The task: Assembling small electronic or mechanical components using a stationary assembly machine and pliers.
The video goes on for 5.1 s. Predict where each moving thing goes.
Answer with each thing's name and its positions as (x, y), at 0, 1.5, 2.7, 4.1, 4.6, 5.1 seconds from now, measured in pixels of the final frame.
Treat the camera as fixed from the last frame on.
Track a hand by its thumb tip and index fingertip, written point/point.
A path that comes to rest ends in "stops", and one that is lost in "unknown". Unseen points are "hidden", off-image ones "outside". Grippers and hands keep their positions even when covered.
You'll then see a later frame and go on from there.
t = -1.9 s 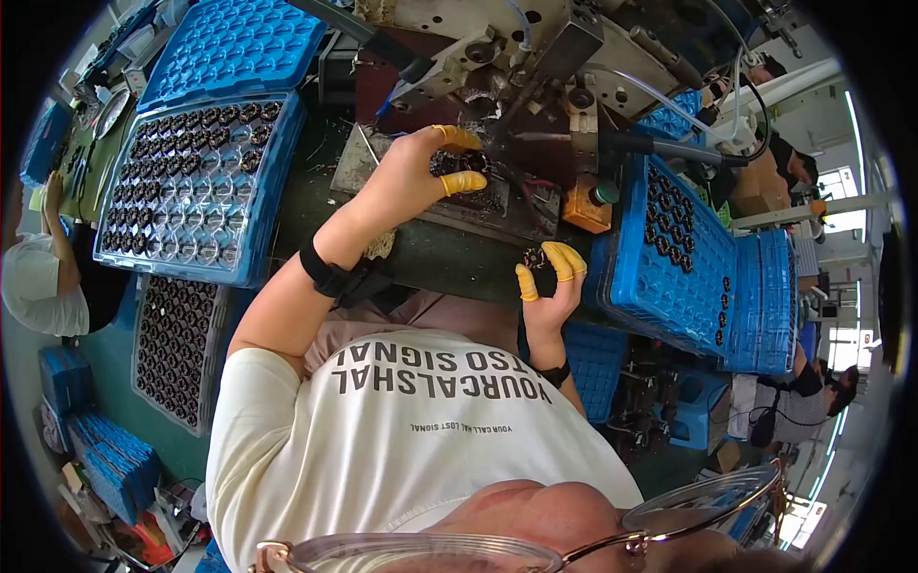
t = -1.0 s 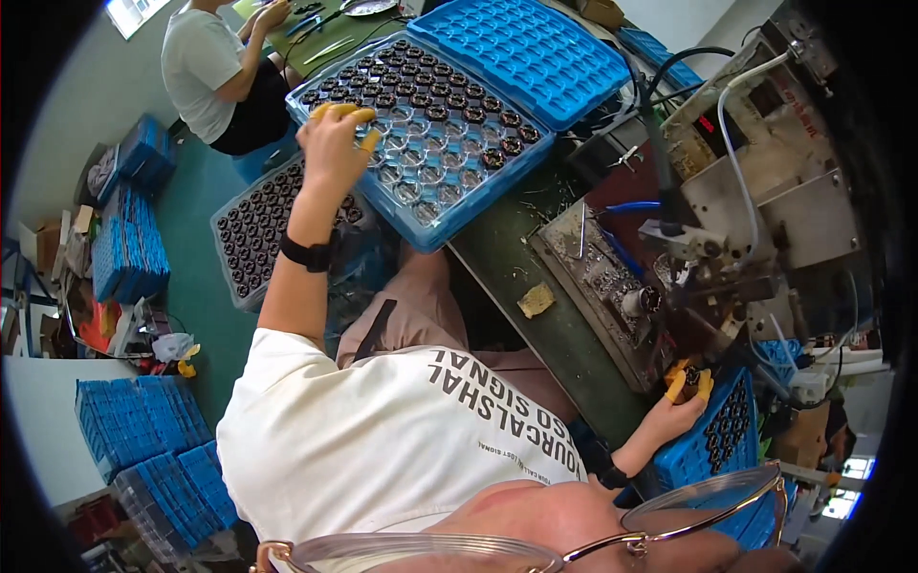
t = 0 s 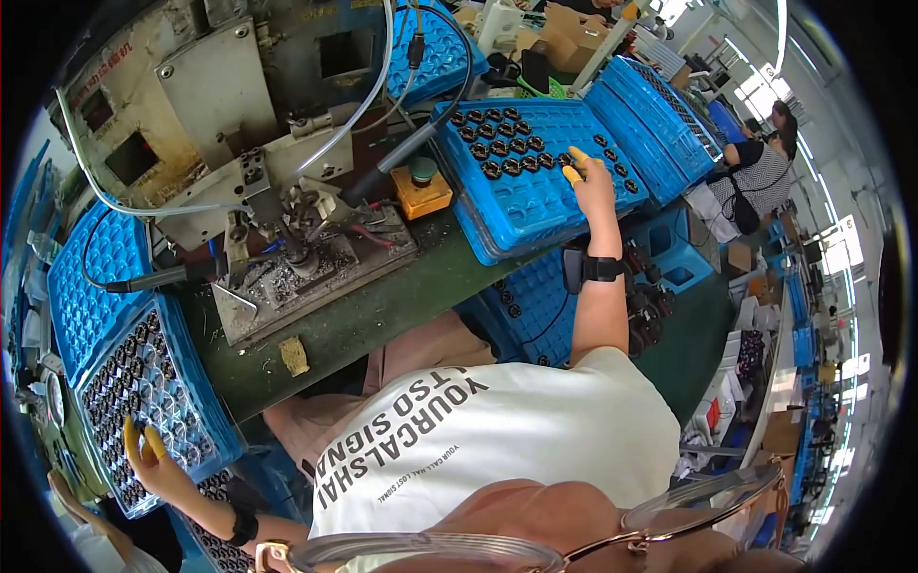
black ring-shaped component: (298, 252) (298, 252) (299, 252) (412, 267) (414, 270) (420, 180)
black ring-shaped component: (141, 428) (158, 401) (161, 395) (293, 250) (306, 262) (292, 255)
left hand: (148, 426)/(127, 415) (164, 399)/(149, 396) (174, 392)/(149, 389) (317, 258)/(290, 236) (318, 263)/(300, 241) (295, 314)/(258, 279)
right hand: (568, 171)/(571, 151) (581, 160)/(585, 146) (308, 267)/(309, 221) (407, 282)/(416, 251) (408, 282)/(417, 252) (417, 191)/(426, 162)

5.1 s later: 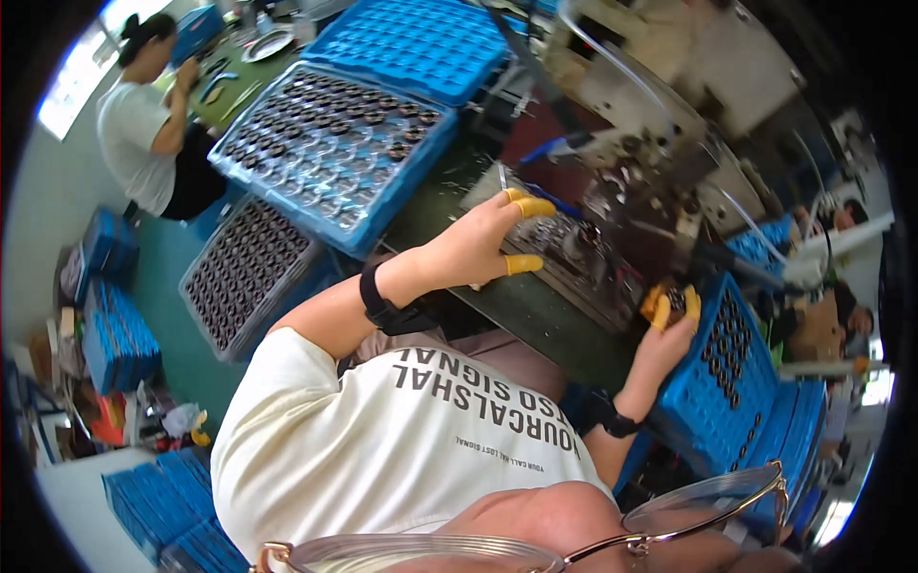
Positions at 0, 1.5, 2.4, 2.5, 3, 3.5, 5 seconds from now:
black ring-shaped component: (674, 299) (740, 387) (741, 380) stops
black ring-shaped component: (588, 232) (588, 232) (588, 232) (588, 232) (588, 232) (588, 232) (600, 436)
black ring-shaped component: hidden (327, 137) (413, 169) (410, 169) (410, 170) (411, 173) (395, 163)
left hand: (534, 257)/(547, 208) (329, 146)/(331, 117) (412, 182)/(411, 154) (411, 183)/(409, 155) (411, 183)/(407, 153) (415, 185)/(412, 155) (397, 177)/(397, 148)
right hand: (663, 301)/(688, 294) (740, 390)/(745, 380) (587, 344)/(595, 329) (580, 341)/(589, 328) (584, 340)/(590, 328) (597, 315)/(609, 302) (594, 430)/(606, 431)

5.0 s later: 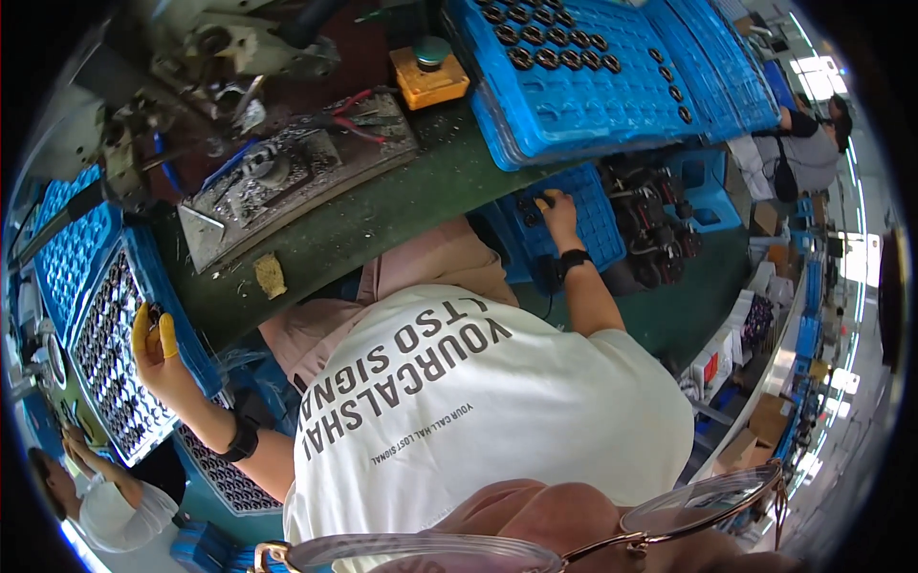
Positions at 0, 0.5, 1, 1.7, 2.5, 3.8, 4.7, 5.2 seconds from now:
black ring-shaped component: (153, 315) (165, 307) (233, 172) (158, 325) (163, 332) stops
small yellowish cleaning pad: (270, 275) (270, 275) (270, 275) (274, 280) (273, 247) (281, 92) (293, 91) (319, 66)
left hand: (165, 319)/(142, 307) (179, 308)/(150, 297) (247, 185)/(215, 157) (170, 336)/(146, 325) (176, 337)/(147, 327) stops
right hand: (536, 202)/(547, 191) (434, 235)/(418, 230) (412, 183)/(405, 181) (293, 295)/(264, 275) (309, 241)/(285, 245) (299, 116)/(280, 103) (315, 109)/(299, 95) (339, 70)/(323, 54)

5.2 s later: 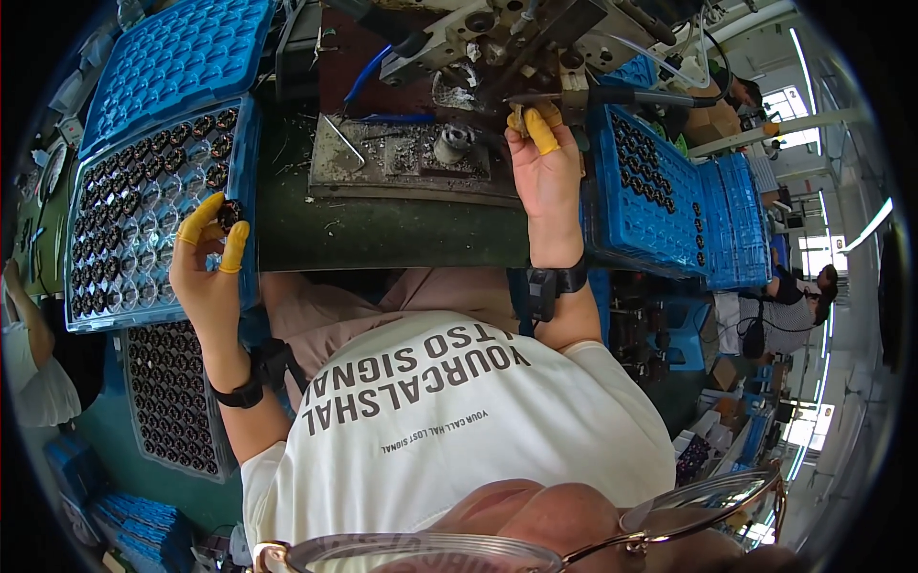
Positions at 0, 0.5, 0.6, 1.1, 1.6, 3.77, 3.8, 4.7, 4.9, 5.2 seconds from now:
small yellowish cleaning pad: (528, 106) (521, 111) (519, 111) (533, 112) (528, 112) (458, 235) stops
red-handled pliers: (501, 148) (501, 148) (501, 148) (501, 148) (501, 148) (548, 145) (544, 144) (516, 140) (511, 137) (518, 131)
right hand: (537, 118)/(532, 99) (511, 123)/(514, 104) (511, 124)/(514, 104) (530, 119)/(537, 98) (521, 122)/(530, 102) (529, 163)/(541, 144) (533, 168)/(542, 150) (503, 158)/(520, 147) (499, 152)/(515, 140) (499, 134)/(517, 113)

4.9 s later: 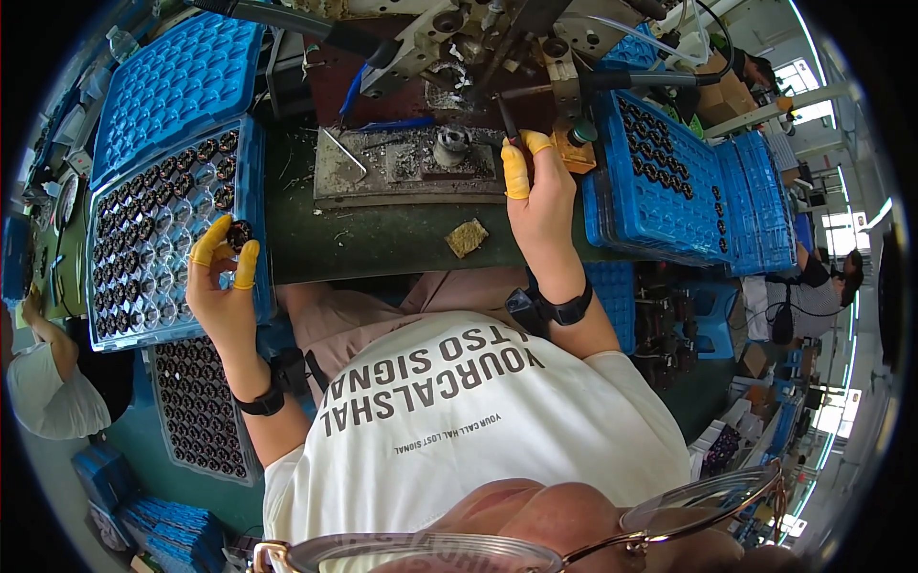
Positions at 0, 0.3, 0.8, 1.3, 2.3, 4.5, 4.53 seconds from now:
black ring-shaped component: (238, 233) (238, 233) (238, 232) (235, 234) (235, 232) (337, 177) (361, 166)
red-handled pliers: (512, 133) (520, 126) (512, 128) (518, 149) (459, 143) (516, 150) (513, 151)
left hand: (254, 245)/(224, 219) (252, 246)/(224, 220) (251, 245)/(224, 221) (250, 245)/(223, 220) (249, 244)/(221, 219) (346, 193)/(325, 159) (377, 180)/(360, 143)
right hand: (502, 149)/(518, 135) (501, 131)/(517, 108) (503, 139)/(516, 120) (512, 176)/(503, 162) (461, 161)/(428, 159) (520, 178)/(530, 154) (521, 181)/(530, 158)

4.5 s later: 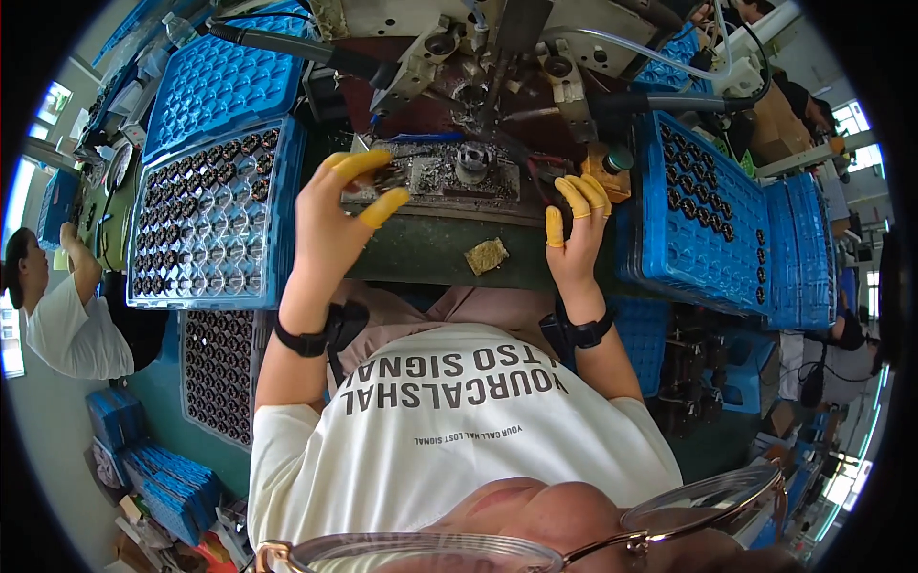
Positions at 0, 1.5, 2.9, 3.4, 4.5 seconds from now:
black ring-shaped component: (387, 176) (470, 152) stops
black ring-shaped component: hidden hidden (226, 175) (266, 199) (266, 205)
left hand: (400, 192)/(386, 155) (481, 175)/(450, 110) (226, 194)/(214, 160) (272, 211)/(258, 194) (276, 211)/(255, 199)
right hand: (549, 205)/(560, 182) (579, 197)/(587, 175) (566, 228)/(584, 201) (565, 228)/(577, 202) (564, 227)/(574, 204)

